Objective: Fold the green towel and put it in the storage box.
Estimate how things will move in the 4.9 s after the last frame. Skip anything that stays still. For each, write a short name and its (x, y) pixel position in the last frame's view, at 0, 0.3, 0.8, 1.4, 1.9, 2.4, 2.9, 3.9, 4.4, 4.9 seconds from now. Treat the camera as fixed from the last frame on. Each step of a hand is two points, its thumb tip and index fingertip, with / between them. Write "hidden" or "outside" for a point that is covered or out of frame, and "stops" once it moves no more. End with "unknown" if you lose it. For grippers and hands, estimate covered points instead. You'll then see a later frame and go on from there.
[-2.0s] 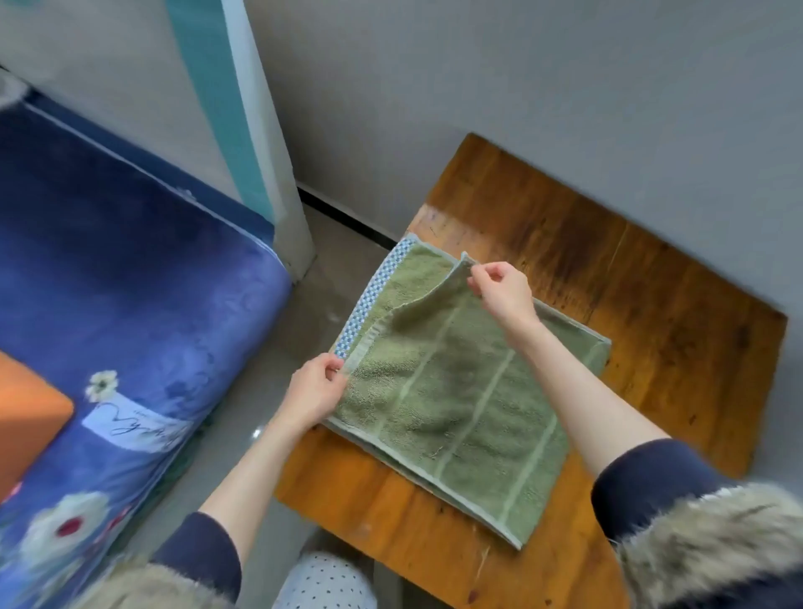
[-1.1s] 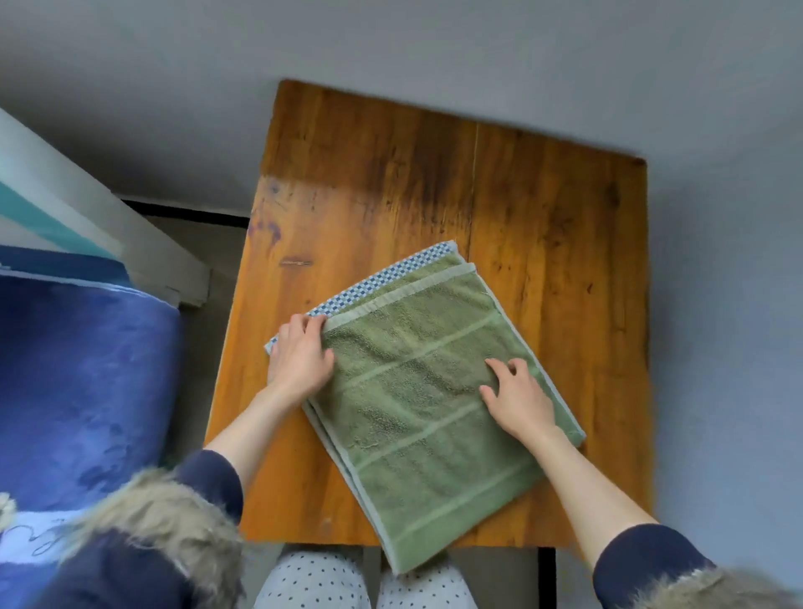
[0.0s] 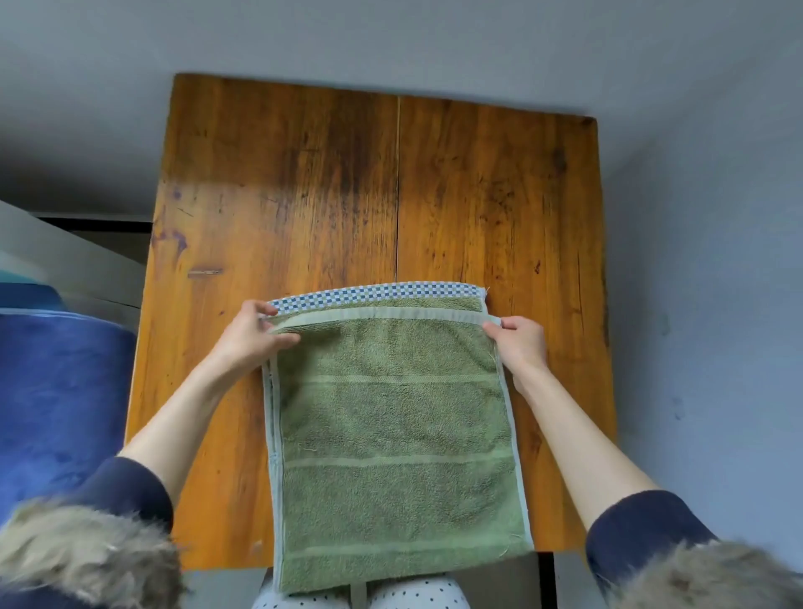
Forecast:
green towel: (397, 433) (394, 435) (395, 437) (389, 427) (390, 424) (382, 418) (383, 120) (328, 93) (378, 262) (369, 417)
left hand: (298, 335)/(279, 315) (283, 323)/(273, 324) (296, 328)/(285, 322) (273, 299)/(268, 308) (281, 320)/(270, 316) (241, 305)/(217, 299) outside outside (114, 274)/(118, 282) (217, 459)/(223, 460)
right hand: (485, 322)/(491, 334) (493, 320)/(492, 314) (494, 322)/(488, 317) (480, 280)/(475, 281) (461, 291)/(462, 289) (539, 280)/(534, 276) outside outside (623, 264)/(607, 257) (514, 448)/(508, 447)

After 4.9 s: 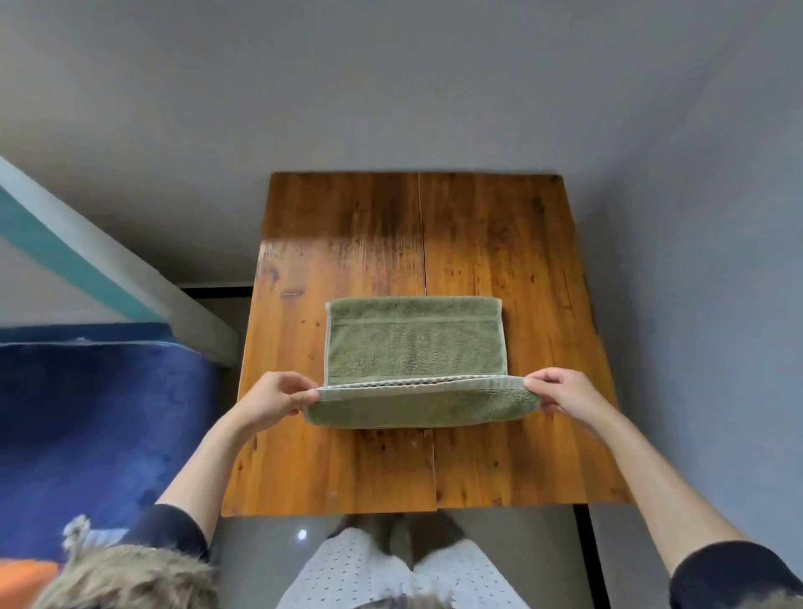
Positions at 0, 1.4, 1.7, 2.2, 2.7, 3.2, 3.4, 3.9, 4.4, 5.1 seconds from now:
green towel: (418, 364) (414, 339) (413, 345) (413, 345) (416, 346) (400, 335) (394, 334) (415, 324) (439, 330) (446, 332)
left hand: (319, 393)/(321, 397) (354, 308)/(346, 291) (399, 340)/(394, 314) (363, 341)/(362, 318) (330, 351)/(321, 350) (322, 328)/(317, 328) (316, 323)/(317, 322) (367, 291)/(372, 276) (463, 323)/(460, 306) (444, 336)/(454, 316)
right hand: (523, 384)/(519, 385) (474, 311)/(482, 293) (441, 333)/(450, 307) (456, 334)/(465, 310) (400, 361)/(401, 334) (384, 348)/(389, 320) (379, 343)/(385, 314) (429, 332)/(428, 313) (491, 356)/(481, 350) (475, 338)/(474, 346)

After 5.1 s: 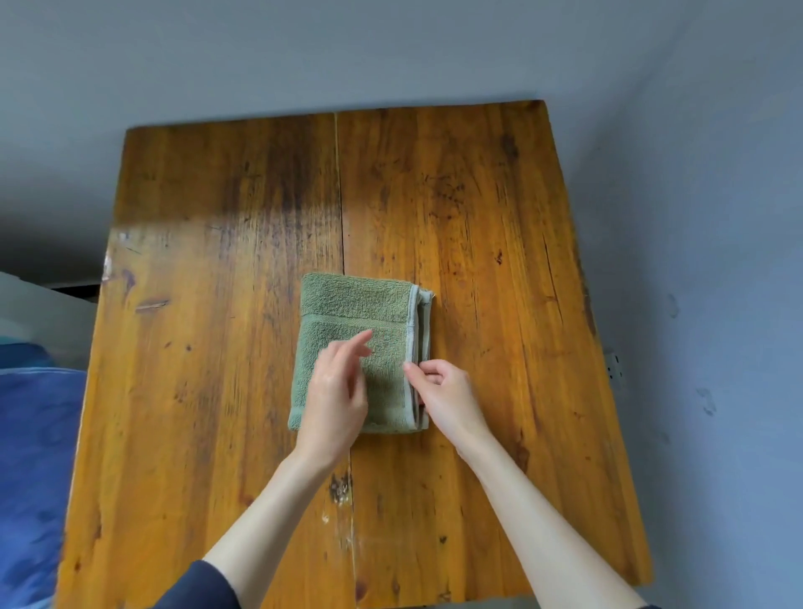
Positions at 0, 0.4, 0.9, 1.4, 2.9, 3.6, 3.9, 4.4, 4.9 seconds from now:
green towel: (361, 354) (364, 352) (366, 353) (366, 353) (350, 382) (80, 560) outside outside outside
left hand: (354, 362)/(370, 329) (365, 381)/(365, 342) (385, 390)/(376, 342) (353, 337)/(355, 295) (301, 378)/(297, 362) outside outside outside outside
right hand: (405, 359)/(409, 367) (408, 353)/(408, 357) (413, 299)/(418, 304) (389, 329)/(402, 288) (396, 372)/(399, 355) (144, 504)/(129, 471) outside outside outside

